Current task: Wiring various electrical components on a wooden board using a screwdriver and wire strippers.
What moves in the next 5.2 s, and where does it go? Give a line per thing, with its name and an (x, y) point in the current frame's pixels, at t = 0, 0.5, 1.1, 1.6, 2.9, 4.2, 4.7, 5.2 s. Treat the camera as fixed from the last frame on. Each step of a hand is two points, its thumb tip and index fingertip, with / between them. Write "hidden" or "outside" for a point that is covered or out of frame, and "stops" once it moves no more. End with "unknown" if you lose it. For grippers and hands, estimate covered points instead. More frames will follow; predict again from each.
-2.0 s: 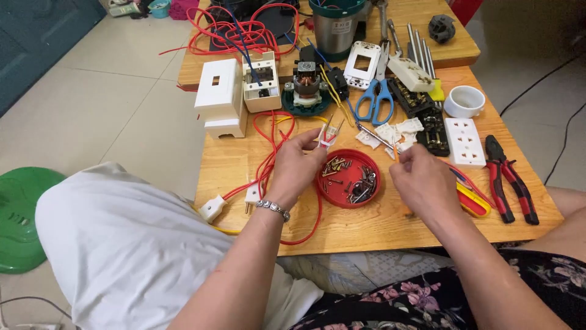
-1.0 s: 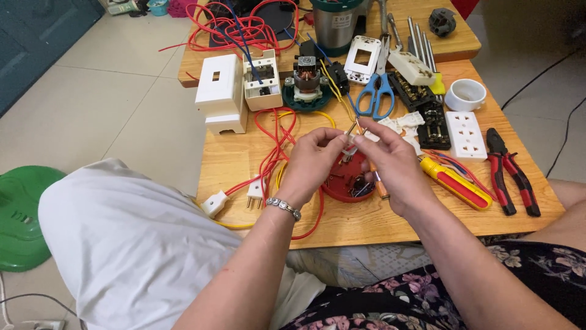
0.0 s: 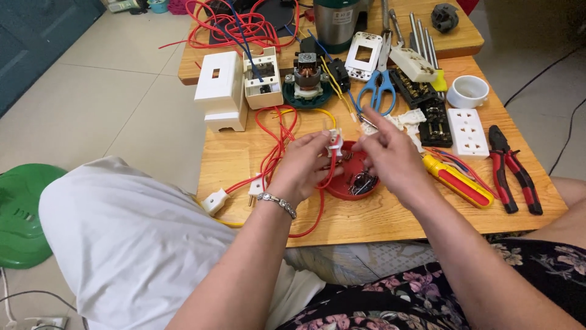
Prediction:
open white two-pin plug with red cord: (335, 144) (325, 136) (322, 145) (313, 143) (310, 147) (328, 136) (327, 134) (326, 142)
small orange tester screwdriver: (371, 163) (344, 160) (339, 156) (333, 152) hidden (358, 161) (432, 134) (377, 163)
left hand: (327, 132)/(330, 133) (316, 126)/(317, 130) (318, 127)/(315, 131) (312, 124)/(317, 128) (307, 129)/(313, 131) (329, 128)/(333, 120) (336, 128)/(334, 119) (333, 137)/(330, 137)
right hand: (364, 137)/(365, 112) (345, 169)/(333, 144) (341, 168)/(322, 148) (339, 167)/(317, 143) (333, 162)/(312, 140) (336, 145)/(335, 151) (414, 120)/(418, 123) (372, 171)/(369, 147)

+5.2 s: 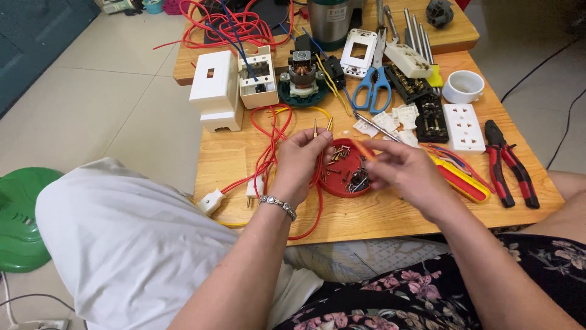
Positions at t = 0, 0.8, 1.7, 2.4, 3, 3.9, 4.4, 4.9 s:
open white two-pin plug with red cord: (322, 139) (318, 148) (322, 149) (320, 147) (321, 148) (319, 150) (319, 150) (317, 155)
small orange tester screwdriver: (374, 159) (355, 158) (356, 162) (355, 162) (358, 162) (360, 163) (362, 163) (396, 161)
left hand: (329, 135)/(326, 134) (322, 136)/(324, 140) (325, 139)/(328, 143) (325, 139)/(326, 144) (325, 139)/(327, 147) (326, 144)/(328, 150) (330, 142)/(330, 146) (333, 153)/(333, 156)
right hand: (369, 168)/(365, 143) (364, 164)/(356, 156) (357, 167)/(348, 159) (354, 167)/(345, 156) (360, 165)/(347, 153) (362, 174)/(353, 158) (361, 174)/(350, 154) (382, 170)/(379, 148)

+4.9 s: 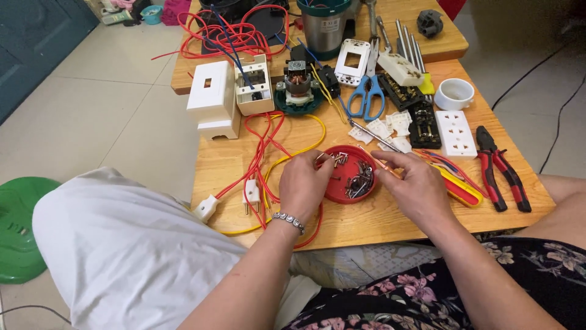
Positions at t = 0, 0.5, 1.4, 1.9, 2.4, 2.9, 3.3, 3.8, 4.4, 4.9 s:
open white two-pin plug with red cord: (313, 164) (311, 160) (312, 156) (301, 152) stops
large yellow and red screwdriver: (440, 176) (440, 176) (421, 167) (420, 174) (406, 195) (403, 193) (403, 198) (405, 192) stops
left hand: (329, 162)/(329, 165) (326, 153)/(327, 156) (324, 149)/(326, 149) (308, 144)/(314, 144) stops
right hand: (377, 178)/(373, 157) (384, 167)/(377, 149) (415, 173)/(426, 161) (421, 176)/(412, 175) (410, 198)/(401, 197) (406, 195)/(399, 196) (407, 201)/(401, 210) (399, 210)/(405, 191) (407, 196)/(403, 203) (402, 203)/(408, 202)

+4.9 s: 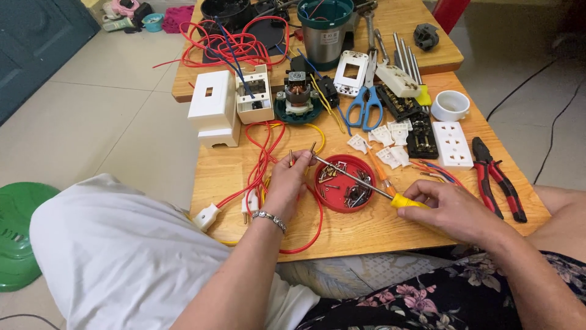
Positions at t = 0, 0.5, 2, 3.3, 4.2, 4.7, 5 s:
open white two-pin plug with red cord: (301, 159) (302, 160) (301, 161) (300, 159) (314, 177) stops
large yellow and red screwdriver: (401, 202) (401, 204) (400, 204) (409, 190) stops
left hand: (305, 153)/(312, 155) (306, 153)/(311, 155) (306, 155)/(311, 156) (305, 153)/(310, 154) (336, 177)/(329, 178) (329, 181)/(326, 169) (338, 191)/(327, 166)
right hand: (401, 213)/(407, 212) (401, 221)/(408, 206) (404, 218)/(405, 209) (413, 201)/(411, 193) stops

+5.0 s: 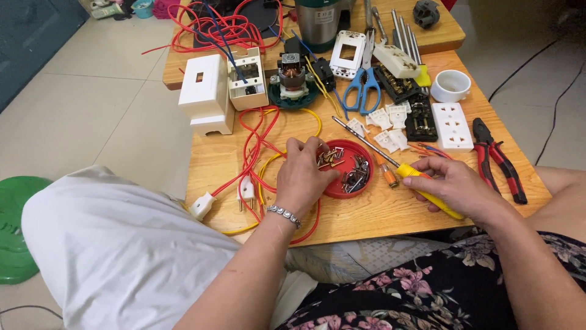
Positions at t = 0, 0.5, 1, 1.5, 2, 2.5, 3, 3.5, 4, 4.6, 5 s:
open white two-pin plug with red cord: (312, 159) (309, 156) (298, 156) (299, 148) (295, 144) stops
large yellow and red screwdriver: (407, 171) (409, 172) (406, 173) (405, 173) (400, 179) (400, 183) (399, 182) (399, 182) (399, 182) (404, 188) (399, 178)
left hand: (334, 176)/(323, 150) (326, 158)/(308, 127) (315, 156)/(301, 134) (310, 145)/(310, 140) (303, 137)/(305, 139) (302, 140)/(307, 140) (301, 138)/(304, 139) (303, 139)/(307, 142) (303, 139)/(307, 141) (306, 138)/(309, 139) (300, 136)/(302, 138)
right hand: (409, 182)/(408, 178) (409, 182)/(410, 177) (408, 184)/(407, 177) (407, 183)/(407, 177) (409, 189)/(400, 180) (409, 192)/(402, 184) (407, 191)/(402, 184) (407, 191)/(400, 185) (407, 192)/(402, 186) (411, 189)/(406, 200) (402, 188)/(399, 186)

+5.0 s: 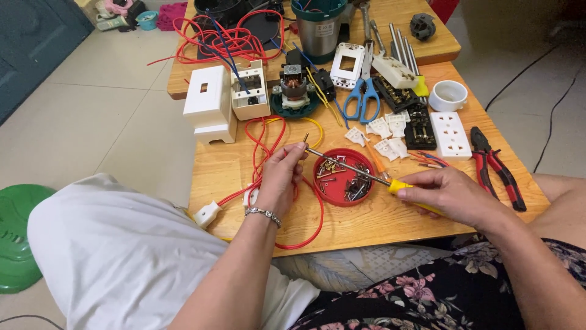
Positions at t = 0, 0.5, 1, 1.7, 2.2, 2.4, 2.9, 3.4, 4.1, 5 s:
right hand: (402, 197)/(399, 194) (403, 198)/(405, 194) (401, 195)/(404, 180) (412, 190)/(407, 176) (408, 195)/(405, 170) (407, 197)/(408, 174) (407, 195)/(409, 171) (405, 195)/(407, 174) (406, 195)/(409, 174) (407, 197)/(415, 187)

